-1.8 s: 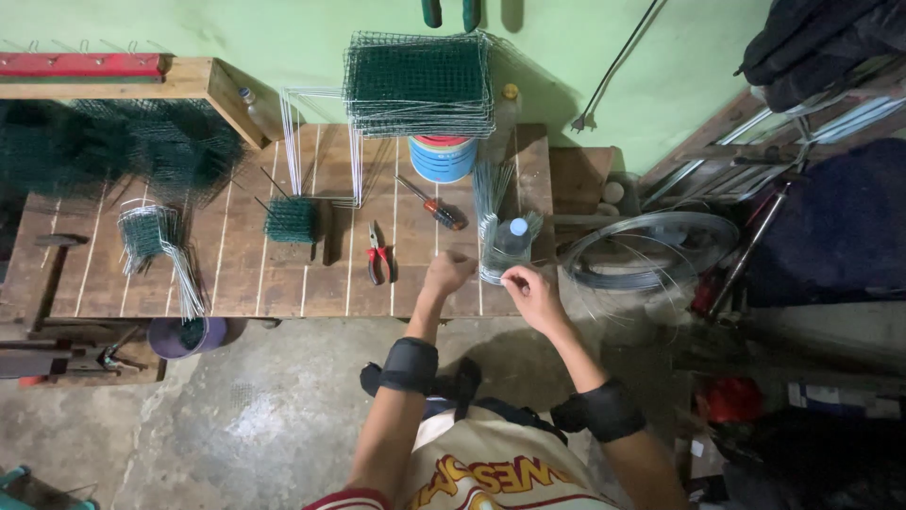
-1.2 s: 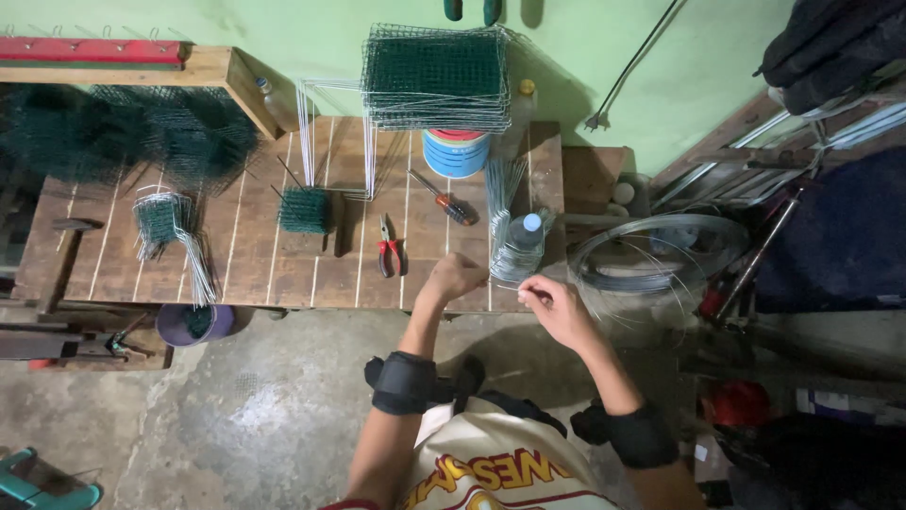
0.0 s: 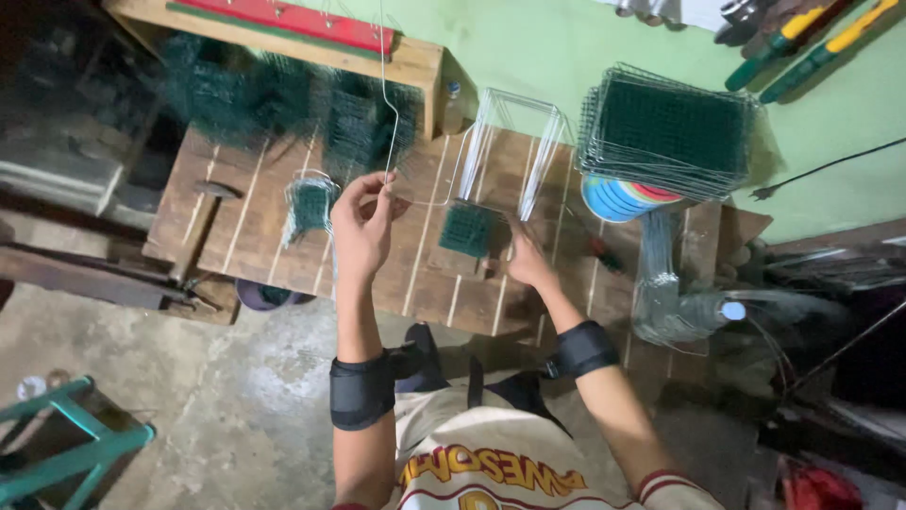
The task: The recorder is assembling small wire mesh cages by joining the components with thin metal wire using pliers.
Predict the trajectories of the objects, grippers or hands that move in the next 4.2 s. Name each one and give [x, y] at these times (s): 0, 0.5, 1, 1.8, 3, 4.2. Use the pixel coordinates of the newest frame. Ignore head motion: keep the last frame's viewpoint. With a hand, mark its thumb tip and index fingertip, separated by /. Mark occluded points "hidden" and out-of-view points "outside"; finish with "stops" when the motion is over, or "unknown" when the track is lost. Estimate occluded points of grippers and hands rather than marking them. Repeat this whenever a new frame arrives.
small green wire mesh square: hidden [470, 223] [473, 226] [476, 233] [477, 227] [491, 221]
right hand: [484, 262]/[505, 209] [476, 250]/[479, 204] [476, 251]/[479, 208] [478, 249]/[491, 211] [482, 249]/[487, 213] [504, 224]/[517, 175]

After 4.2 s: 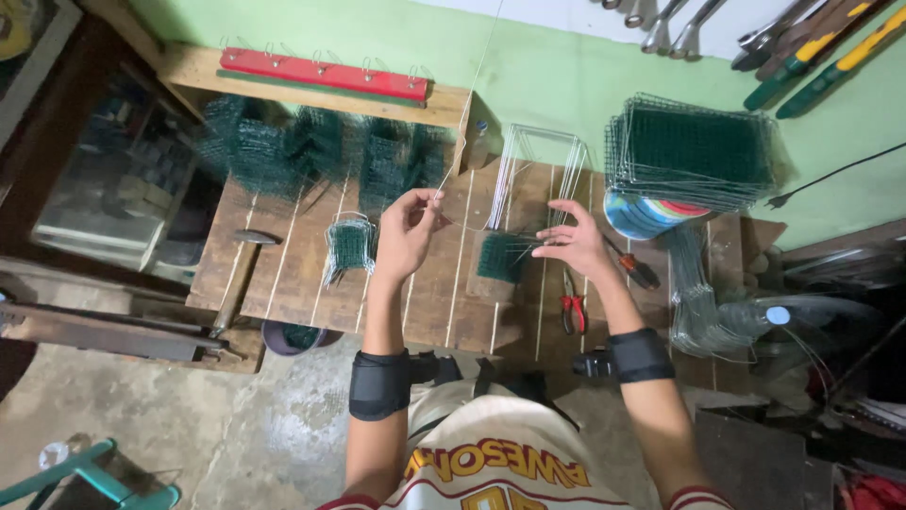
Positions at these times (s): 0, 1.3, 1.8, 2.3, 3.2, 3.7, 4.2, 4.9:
bent silver wire frame: [444, 184] [472, 161] [496, 170] [510, 168] [529, 153] [529, 157] [539, 156] [552, 166]
small green wire mesh square: [524, 248] [534, 188] [541, 173] [550, 178] [553, 175] [544, 181] [548, 184] [546, 198]
left hand: [437, 202]/[442, 198] [456, 182]/[462, 171] [480, 191]/[493, 178] [499, 188]/[515, 168] [553, 219]/[536, 153] [548, 221]/[531, 152] [547, 233]/[534, 153] [549, 247]/[546, 164]
right hand: [537, 252]/[551, 204] [545, 201]/[557, 177] [558, 199]/[579, 179] [568, 205]/[581, 188] [599, 209]/[589, 194] [593, 213]/[588, 195] [590, 221]/[592, 207] [596, 228]/[597, 221]

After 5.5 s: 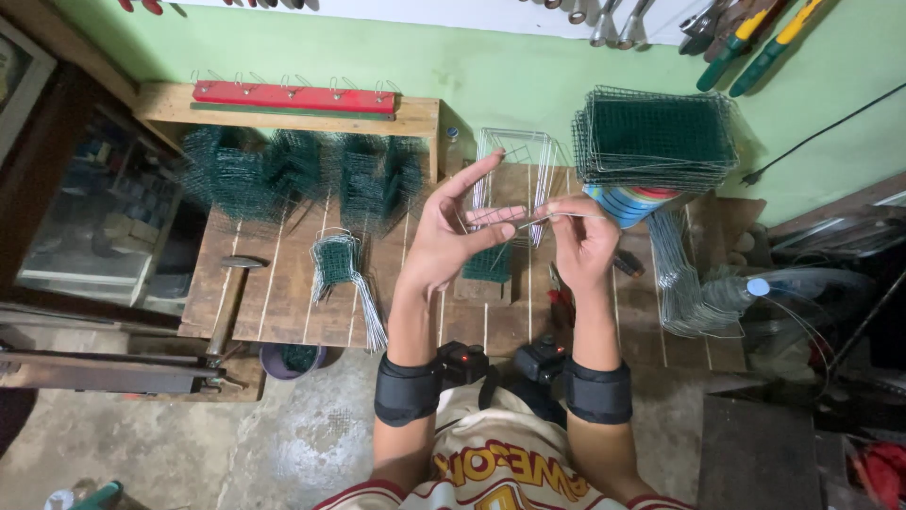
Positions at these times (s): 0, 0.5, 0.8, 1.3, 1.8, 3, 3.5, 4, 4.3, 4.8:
bent silver wire frame: [504, 156] [504, 153] [505, 153] [497, 159] [468, 134] [453, 131] [454, 125] [460, 125] [464, 133] [464, 135]
small green wire mesh square: [504, 187] [502, 186] [503, 184] [501, 189] [463, 175] [452, 179] [452, 175] [464, 180] stops
red-handled needle-nose pliers: [556, 295] [556, 295] [556, 295] [556, 295] [556, 295] [552, 276] [545, 179] [551, 172] [557, 184] [569, 196]
left hand: [510, 234]/[497, 156] [501, 232]/[494, 161] [503, 229]/[494, 163] [503, 226]/[489, 166] [486, 201]/[460, 144] [471, 205]/[445, 143] [470, 203]/[441, 141] [477, 206]/[447, 143] [480, 212]/[452, 149] [482, 215]/[454, 148]
right hand: [556, 209]/[555, 206] [548, 211]/[556, 193] [548, 209]/[574, 198] [544, 208]/[572, 191] [581, 239]/[585, 228] [547, 282]/[553, 276] [524, 207]/[524, 194] [525, 197]/[520, 207] [528, 200]/[523, 213] [528, 202]/[528, 212]

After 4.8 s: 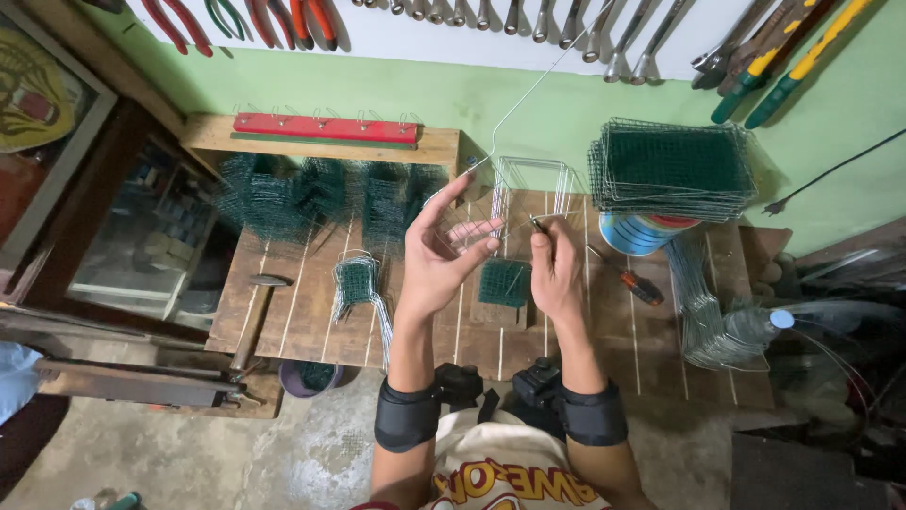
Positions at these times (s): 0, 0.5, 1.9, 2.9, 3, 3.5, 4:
bent silver wire frame: [476, 167] [518, 245] [513, 208] [512, 207] [504, 202] [480, 179] [494, 179]
small green wire mesh square: [478, 213] [507, 225] [494, 236] [494, 237] [492, 234] [487, 220] [498, 220]
red-handled needle-nose pliers: [544, 237] [545, 229] [506, 269] [496, 274] [497, 273] [502, 271] [494, 269]
left hand: [491, 243]/[466, 179] [502, 260]/[493, 195] [488, 251]/[494, 223] [490, 250]/[496, 222] [491, 248]/[491, 218] [493, 252]/[470, 188] [498, 259]/[479, 189]
right hand: [539, 231]/[539, 240] [551, 241]/[559, 217] [548, 234]/[528, 263] [548, 230]/[531, 264] [547, 231]/[531, 265] [550, 236]/[531, 265] [555, 244]/[540, 246]

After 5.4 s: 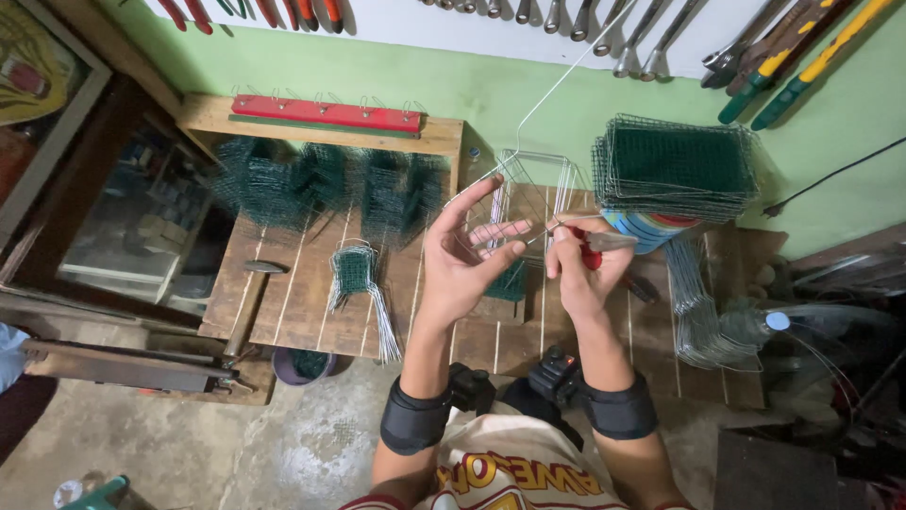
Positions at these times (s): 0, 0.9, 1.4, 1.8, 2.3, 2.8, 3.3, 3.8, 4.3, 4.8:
bent silver wire frame: [501, 167] [506, 164] [509, 164] [512, 166] [511, 164] [495, 171] [497, 236] [479, 220] [493, 231] [499, 228]
small green wire mesh square: [507, 210] [509, 206] [512, 209] [515, 210] [511, 209] [507, 208] [532, 193] [535, 178] [552, 181] [550, 184]
red-handled needle-nose pliers: [592, 246] [596, 241] [597, 232] [595, 230] [585, 223] [565, 233] [599, 198] [621, 191] [627, 224] [624, 225]
left hand: [517, 247]/[493, 181] [521, 246]/[498, 178] [520, 248]/[498, 178] [521, 248]/[500, 178] [521, 243]/[498, 177] [505, 231]/[479, 178] [494, 238]/[505, 211] [490, 216]/[488, 201] [539, 231]/[537, 206] [536, 228]/[534, 204]
right hand: [564, 230]/[563, 226] [567, 229]/[569, 225] [568, 227]/[564, 228] [570, 231]/[566, 231] [567, 225]/[567, 220] [548, 216]/[540, 220] [568, 187]/[565, 199] [586, 176]/[581, 166] [594, 205]/[600, 184] [596, 202]/[600, 185]

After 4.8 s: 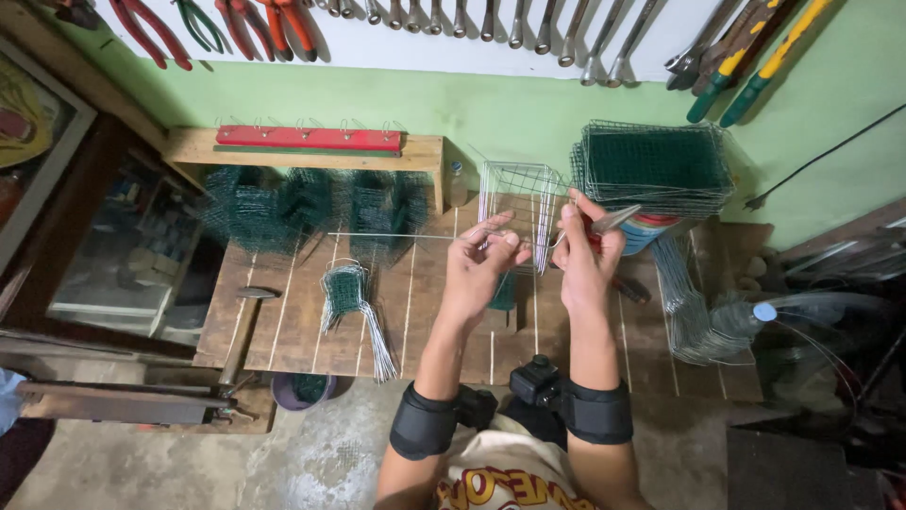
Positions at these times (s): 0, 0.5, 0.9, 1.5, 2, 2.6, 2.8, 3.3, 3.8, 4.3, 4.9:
bent silver wire frame: [478, 239] [478, 239] [481, 241] [477, 240] [468, 238] [467, 239] stops
small green wire mesh square: [524, 194] [524, 195] [526, 197] [524, 195] [509, 190] [507, 191] [506, 191] [505, 189] [500, 187] [502, 183] [508, 190]
red-handled needle-nose pliers: [597, 229] [599, 229] [602, 230] [593, 228] [570, 253] [565, 258] [562, 256] [553, 254] [547, 255] [558, 256] [556, 247]
left hand: [513, 237]/[511, 215] [514, 234]/[518, 221] [521, 239]/[526, 223] [511, 232]/[516, 218] [493, 227]/[498, 214] [491, 228]/[495, 217] [491, 227]/[495, 218] [485, 228]/[488, 215] [482, 227]/[487, 215] [481, 226]/[485, 211] [490, 232]/[493, 219]
right hand: [569, 209]/[572, 192] [569, 210]/[573, 188] [576, 206]/[575, 192] [574, 212]/[582, 183] [532, 241]/[540, 227] [531, 242]/[531, 225] [529, 241]/[530, 224] [524, 240]/[524, 224] [523, 231]/[524, 222] [532, 229]/[540, 221] [525, 235]/[521, 231]

